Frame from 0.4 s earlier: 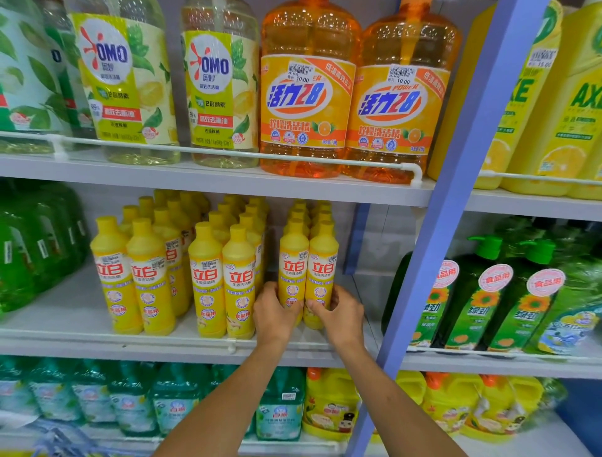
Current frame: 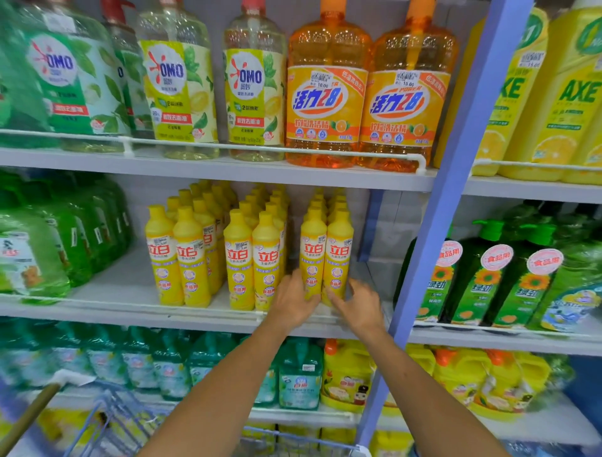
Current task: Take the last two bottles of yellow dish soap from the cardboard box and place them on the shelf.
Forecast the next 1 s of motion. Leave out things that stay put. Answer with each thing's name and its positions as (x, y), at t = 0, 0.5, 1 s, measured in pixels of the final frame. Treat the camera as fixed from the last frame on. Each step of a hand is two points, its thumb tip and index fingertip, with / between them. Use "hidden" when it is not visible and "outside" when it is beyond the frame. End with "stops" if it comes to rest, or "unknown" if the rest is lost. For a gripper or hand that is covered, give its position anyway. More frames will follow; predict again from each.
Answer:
yellow dish soap bottle: (312, 254) (291, 262) (291, 262)
yellow dish soap bottle: (337, 257) (317, 267) (317, 267)
left hand: (320, 299)/(307, 280) (237, 394)/(232, 328) (224, 321)/(218, 268)
right hand: (326, 291)/(340, 288) (271, 381)/(304, 330) (246, 326)/(278, 286)

